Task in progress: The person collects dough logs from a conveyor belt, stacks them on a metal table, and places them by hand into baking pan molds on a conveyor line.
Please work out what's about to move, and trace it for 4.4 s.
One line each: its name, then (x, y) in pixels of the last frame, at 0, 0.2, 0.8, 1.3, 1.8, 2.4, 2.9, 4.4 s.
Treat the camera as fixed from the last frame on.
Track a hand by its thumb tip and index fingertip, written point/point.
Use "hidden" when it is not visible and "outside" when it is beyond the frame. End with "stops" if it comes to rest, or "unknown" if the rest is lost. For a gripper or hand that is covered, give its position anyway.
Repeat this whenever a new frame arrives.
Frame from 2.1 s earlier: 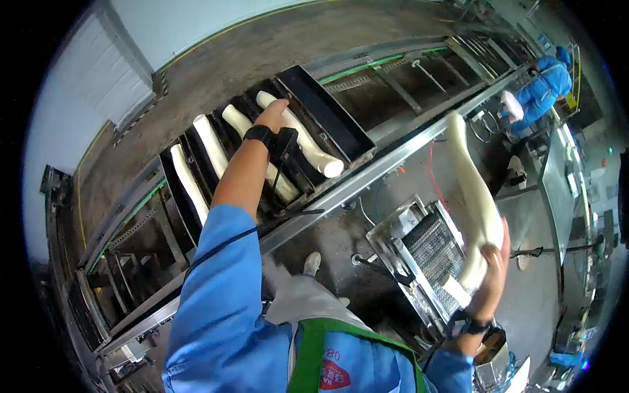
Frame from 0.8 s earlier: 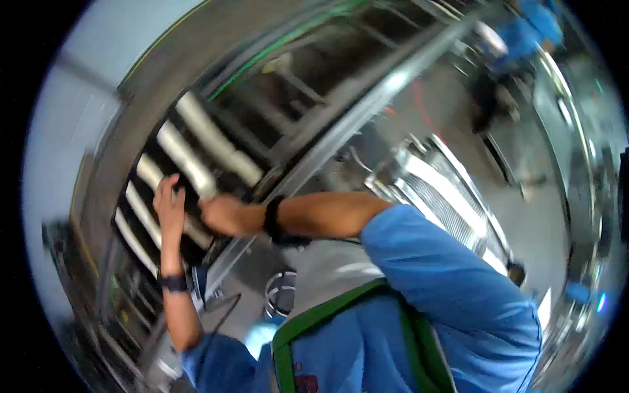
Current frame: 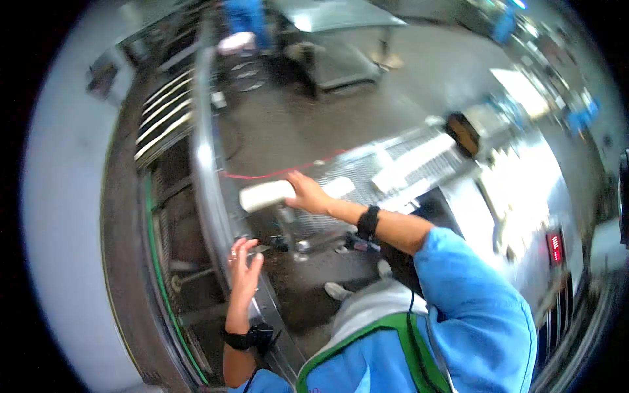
long white dough log: (280, 194) (427, 132) (521, 184) (513, 188) stops
long white dough log: (413, 162) (413, 162) (423, 162) (536, 145) (536, 191) (528, 191) stops
long white dough log: hidden hidden (497, 143) (497, 143) (497, 143) (497, 143) (401, 124) (528, 217)
long white dough log: hidden hidden hidden hidden hidden hidden (465, 122) (427, 116)
left hand: (259, 259)/(255, 245) (307, 230)/(304, 217) (369, 188)/(368, 165) (516, 138)/(511, 131) (481, 195)/(477, 187) (295, 164)/(285, 152) (178, 223)/(177, 233) (332, 133)/(326, 134)
right hand: (290, 200)/(288, 178) (421, 137)/(420, 127) (496, 203)/(500, 196) (494, 225)/(495, 216) (508, 215)/(508, 210) (466, 180)/(469, 164) (408, 152)/(401, 135) (522, 225)/(529, 214)

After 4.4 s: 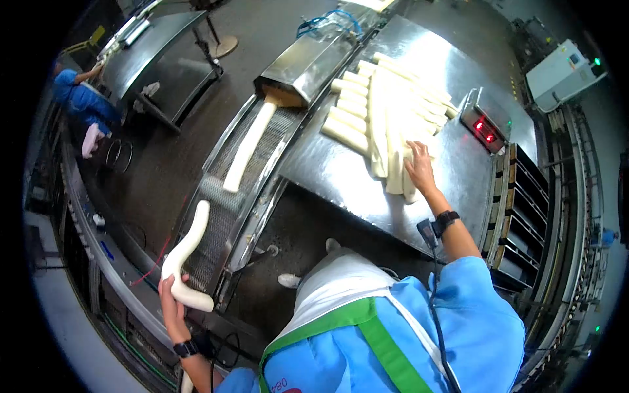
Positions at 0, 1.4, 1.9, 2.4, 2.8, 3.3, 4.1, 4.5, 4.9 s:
long white dough log: (180, 255) (134, 250) hidden (137, 363) (154, 363) (169, 356) outside stops
long white dough log: (251, 144) (251, 144) (251, 144) (161, 259) (114, 369) (164, 383) stops
long white dough log: hidden (275, 123) (275, 123) (275, 123) (275, 123) (275, 123) (227, 188) (137, 259) (134, 329)
long white dough log: hidden hidden hidden hidden hidden hidden (379, 106) (296, 101) (75, 325)
long white dough log: hidden hidden hidden hidden hidden hidden (389, 105) (322, 81) (70, 274)
left hand: (169, 278)/(170, 269) (150, 270)/(153, 261) (103, 366)/(99, 356) (150, 343)/(148, 341) (165, 341)/(161, 349) (177, 343)/(168, 349) (217, 208)/(218, 207) (118, 284)/(118, 267) (133, 327)/(134, 323)
right hand: (405, 161)/(408, 143) (437, 100)/(441, 91) (226, 218)/(200, 217) (156, 271)/(156, 262) (113, 355)/(111, 346) (184, 260)/(180, 256) (370, 136)/(380, 121) (304, 88)/(304, 90) (79, 279)/(70, 266)

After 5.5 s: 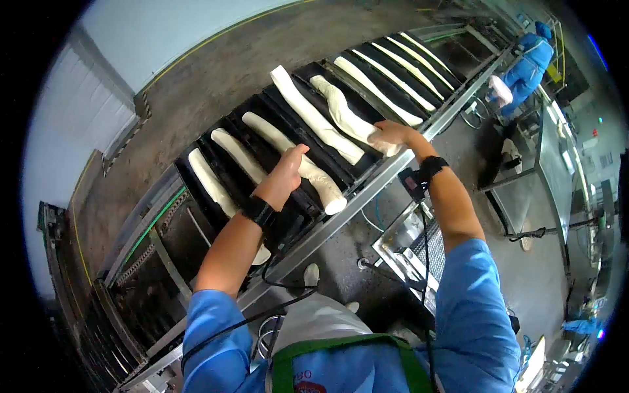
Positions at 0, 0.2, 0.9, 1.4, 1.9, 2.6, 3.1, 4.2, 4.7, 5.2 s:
long white dough log: (295, 157) (290, 160) (283, 140) (274, 122) (390, 73) hidden hidden hidden hidden hidden
long white dough log: (314, 116) (314, 116) (308, 91) (332, 88) (397, 71) hidden hidden hidden hidden hidden
long white dough log: (349, 118) (347, 113) (347, 98) (347, 98) (347, 98) hidden hidden hidden hidden hidden
long white dough log: hidden hidden hidden hidden (517, 180) (540, 205) (502, 368) (502, 368) (502, 368) hidden
black five-slot baking pan: hidden hidden hidden hidden hidden outside outside outside outside (554, 262)
left hand: (307, 146)/(307, 149) (301, 140)/(299, 146) (232, 171)/(231, 163) (305, 187)/(303, 169) (420, 106)/(418, 94) (454, 82)/(448, 81) (502, 343)/(500, 341) outside outside (542, 210)/(547, 191)
right hand: (366, 140)/(372, 128) (374, 130)/(378, 139) (338, 141)/(323, 127) (334, 170)/(327, 164) (445, 98)/(449, 102) (550, 217)/(555, 218) outside outside outside (523, 374)/(512, 383)

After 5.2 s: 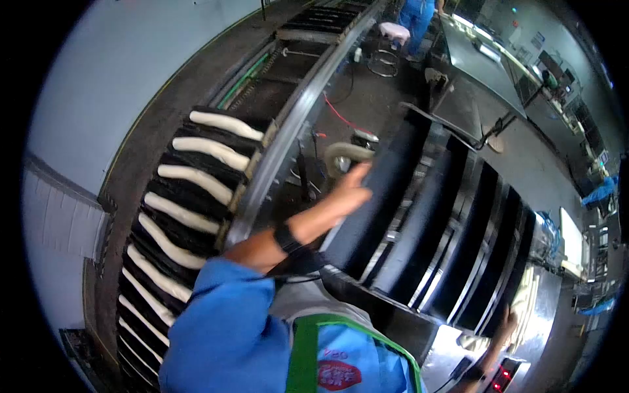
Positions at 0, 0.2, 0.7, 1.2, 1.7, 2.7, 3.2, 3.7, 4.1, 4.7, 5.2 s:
black five-slot baking pan: (432, 221) (323, 158) (264, 78) (286, 64) stops
long white dough log: (517, 272) (517, 272) (517, 272) (517, 272) (385, 115) (260, 92) (260, 92) (260, 92) (253, 97) (254, 93) (252, 89)
long white dough log: hidden hidden (446, 115) (446, 115) (446, 115) (446, 115) (445, 169) (331, 64) (267, 81) stops
long white dough log: hidden hidden hidden hidden hidden hidden (502, 207) (502, 207) (502, 207) (490, 156) (306, 31)
left hand: (369, 195)/(376, 165) (232, 179)/(233, 153) (234, 115)/(220, 116) (275, 62)/(275, 73) (261, 127)/(261, 122) (307, 108)/(309, 96) (405, 182)/(411, 177) (268, 48)/(274, 36) (272, 106)/(261, 106) (274, 114)/(269, 109) (273, 102)/(270, 97)
right hand: (507, 306)/(502, 318) (452, 181)/(459, 190) (347, 165)/(347, 149) (415, 199)/(417, 177) (394, 98)/(387, 110) (452, 193)/(447, 176) (460, 203)/(461, 190) (361, 62)/(363, 61) (429, 157)/(425, 144) (494, 150)/(498, 141) (330, 30)/(335, 25)

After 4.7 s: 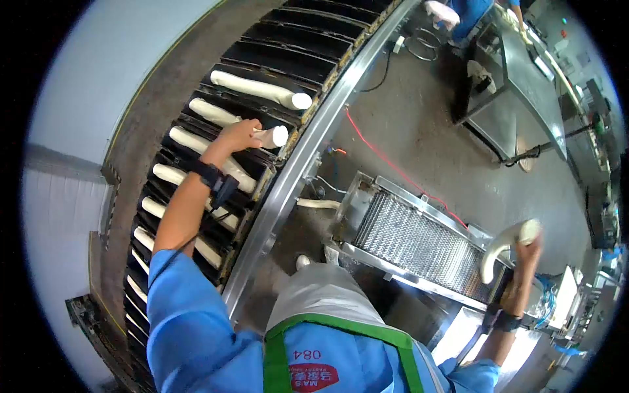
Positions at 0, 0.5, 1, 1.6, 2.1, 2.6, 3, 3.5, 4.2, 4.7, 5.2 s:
long white dough log: hidden hidden hidden hidden hidden hidden (468, 380) (472, 380) (540, 342) outside (333, 27)
long white dough log: (260, 90) (260, 90) (246, 87) (280, 91) (271, 90) stops
long white dough log: (509, 241) (304, 34) (294, 64) stops
long white dough log: hidden hidden (502, 289) (512, 292) (454, 42) (313, 40) stops
left hand: (264, 145)/(259, 133) (261, 132)/(258, 122) (284, 104)/(283, 91) (334, 125)/(325, 122) (297, 146)/(292, 135) (307, 147)/(296, 137) (302, 139)/(292, 134) (293, 148)/(290, 137) (293, 158)/(293, 159) (291, 159)/(292, 154) (296, 158)/(290, 165)
right hand: (516, 237)/(526, 226) (340, 37)/(349, 27) (453, 251)/(463, 233) (511, 280)/(519, 271) (548, 54)/(534, 43) (423, 191)/(418, 183) (462, 323)/(474, 319) (445, 372)/(452, 382) (547, 351)/(550, 330) (421, 0)/outside (429, 215)/(439, 201)

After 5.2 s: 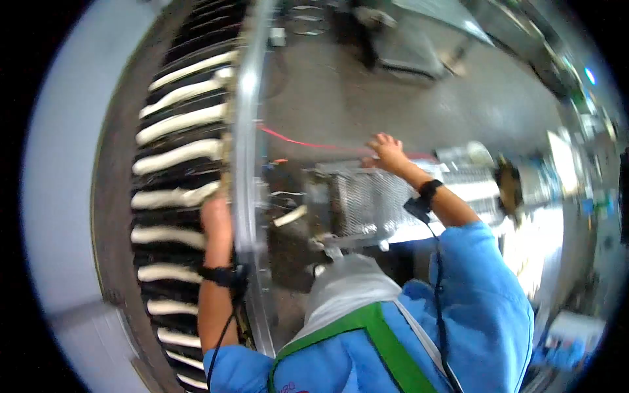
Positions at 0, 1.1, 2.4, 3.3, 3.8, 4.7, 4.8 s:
long white dough log: (290, 216) hidden (302, 213) (288, 236) (305, 267) (439, 249) (464, 244)
long white dough log: (467, 192) (515, 274) hidden hidden hidden hidden hidden
long white dough log: hidden (489, 193) (489, 193) (489, 193) (397, 157) (528, 264) (527, 268)
left hand: (222, 196)/(223, 205) (232, 198)/(227, 186) (308, 330)/(303, 328) (289, 268)/(293, 262) (307, 276)/(305, 265) (457, 290)/(461, 253) (472, 283)/(481, 251)
right hand: (367, 163)/(368, 145) (529, 251)/(536, 245) (319, 212)/(321, 200) (297, 239)/(293, 233) (343, 212)/(328, 197) (549, 245)/(549, 244) (534, 237)/(534, 232)

